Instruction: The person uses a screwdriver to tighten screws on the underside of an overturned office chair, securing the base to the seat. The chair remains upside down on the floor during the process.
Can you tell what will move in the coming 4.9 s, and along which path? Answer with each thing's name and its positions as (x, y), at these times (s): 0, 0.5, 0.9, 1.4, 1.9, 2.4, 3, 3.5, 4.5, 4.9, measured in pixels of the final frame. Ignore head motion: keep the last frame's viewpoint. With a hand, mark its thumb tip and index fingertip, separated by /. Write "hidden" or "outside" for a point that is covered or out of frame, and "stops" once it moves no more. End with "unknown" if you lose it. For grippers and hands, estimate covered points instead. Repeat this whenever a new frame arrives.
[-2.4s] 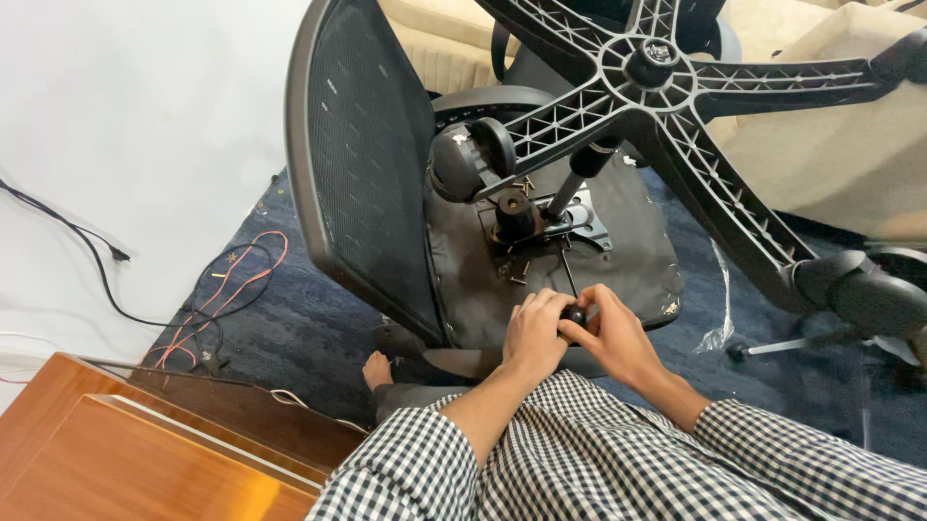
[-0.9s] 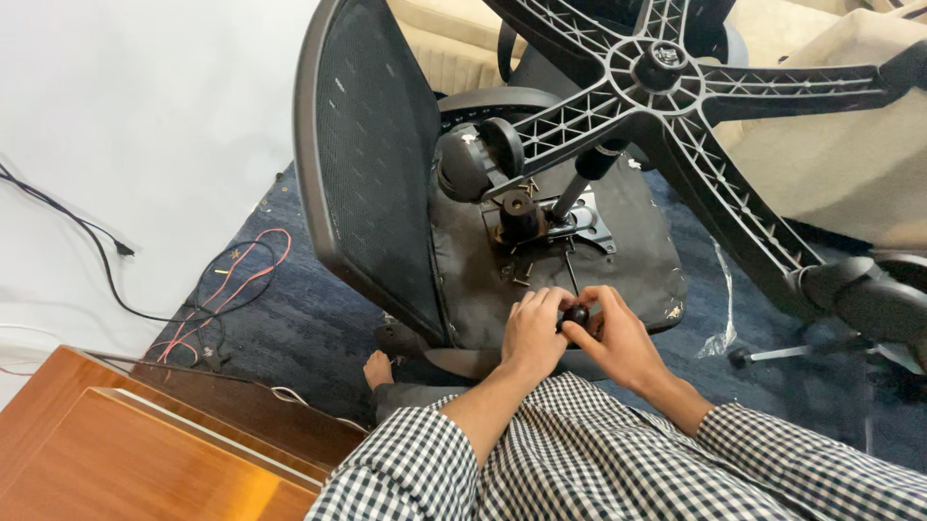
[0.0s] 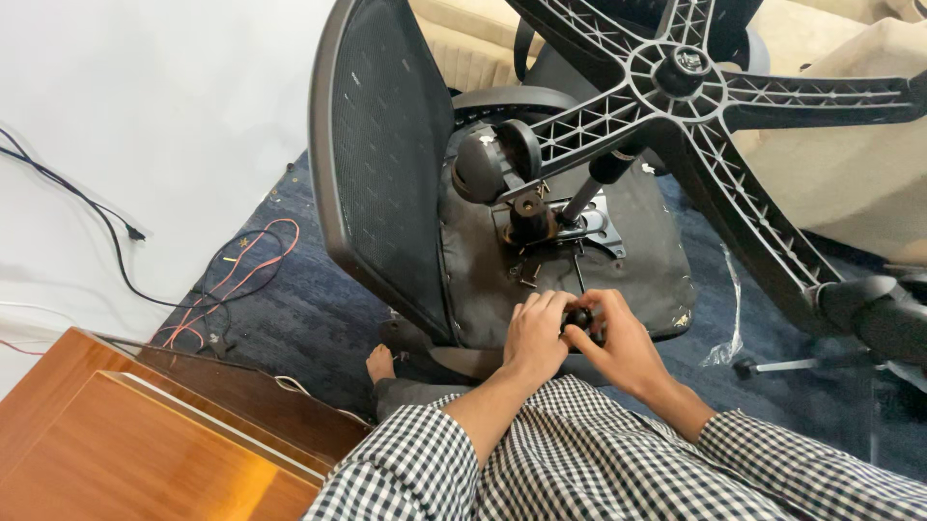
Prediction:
left hand: (567, 332)/(574, 302) (570, 326)/(575, 286) (567, 327)/(571, 282) (574, 333)/(574, 298) (564, 333)/(575, 296) (570, 328)/(574, 278) (567, 327)/(565, 271) (568, 324)/(578, 294) stops

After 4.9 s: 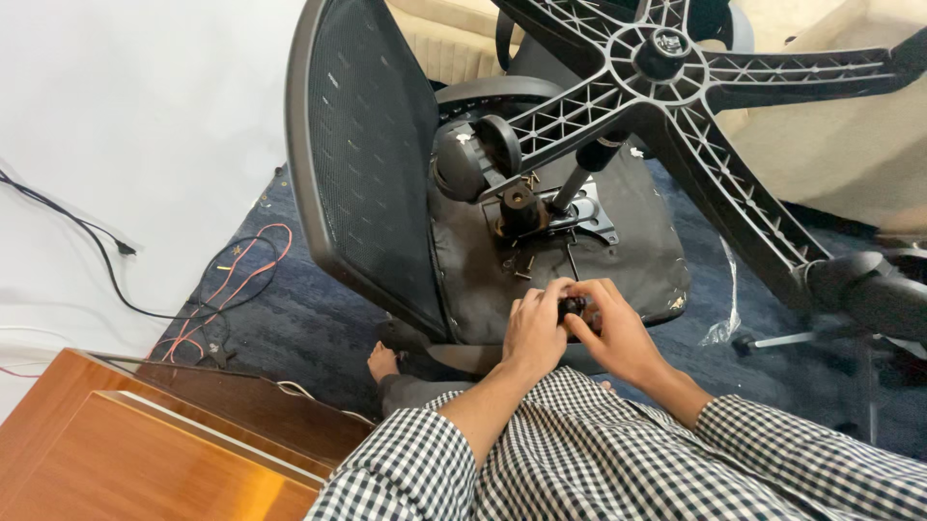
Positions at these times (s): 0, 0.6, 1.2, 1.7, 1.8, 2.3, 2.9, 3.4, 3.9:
black-handled screwdriver: (571, 307) (572, 312) (567, 307) (574, 306) (580, 307) (571, 305) (572, 310) (563, 295) (560, 288)
left hand: (563, 323)/(570, 284) (560, 324)/(567, 296) (563, 325)/(561, 286) (565, 320)/(559, 303) (561, 318)/(564, 301) (563, 321)/(566, 286) (560, 325)/(562, 296) (559, 310)/(559, 276) (556, 305)/(553, 265)
right hand: (567, 320)/(572, 291) (560, 325)/(574, 296) (563, 321)/(564, 295) (561, 313)/(584, 294) (566, 317)/(581, 287) (569, 317)/(571, 290) (563, 317)/(576, 289) (565, 310)/(566, 279) (560, 300)/(560, 273)

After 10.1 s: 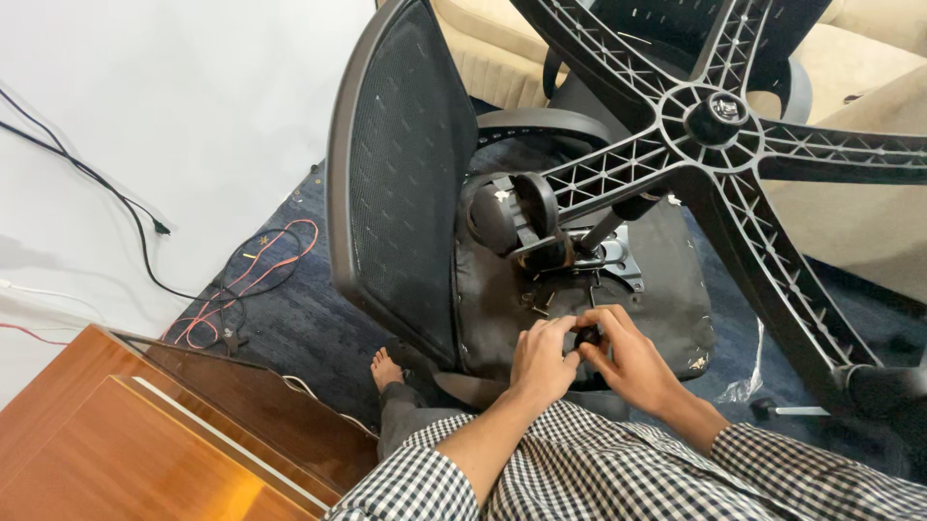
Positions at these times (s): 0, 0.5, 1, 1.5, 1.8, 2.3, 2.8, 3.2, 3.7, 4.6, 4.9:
black-handled screwdriver: (587, 337) (583, 335) (583, 337) (578, 332) (582, 337) (585, 340) (596, 359) (592, 346) (591, 340) stops
left hand: (577, 354)/(576, 322) (575, 354)/(576, 319) (573, 350)/(569, 302) (570, 347)/(571, 308) (569, 349)/(568, 323) (575, 360)/(576, 318) (584, 376)/(584, 344) (584, 367)/(593, 333) (586, 353)/(580, 317) (577, 352)/(573, 315) (582, 350)/(580, 309)
right hand: (582, 350)/(581, 318) (576, 346)/(581, 319) (573, 344)/(584, 320) (574, 346)/(573, 316) (573, 351)/(581, 318) (579, 352)/(584, 322) (578, 366)/(600, 344) (583, 361)/(602, 334) (576, 350)/(591, 322) stops

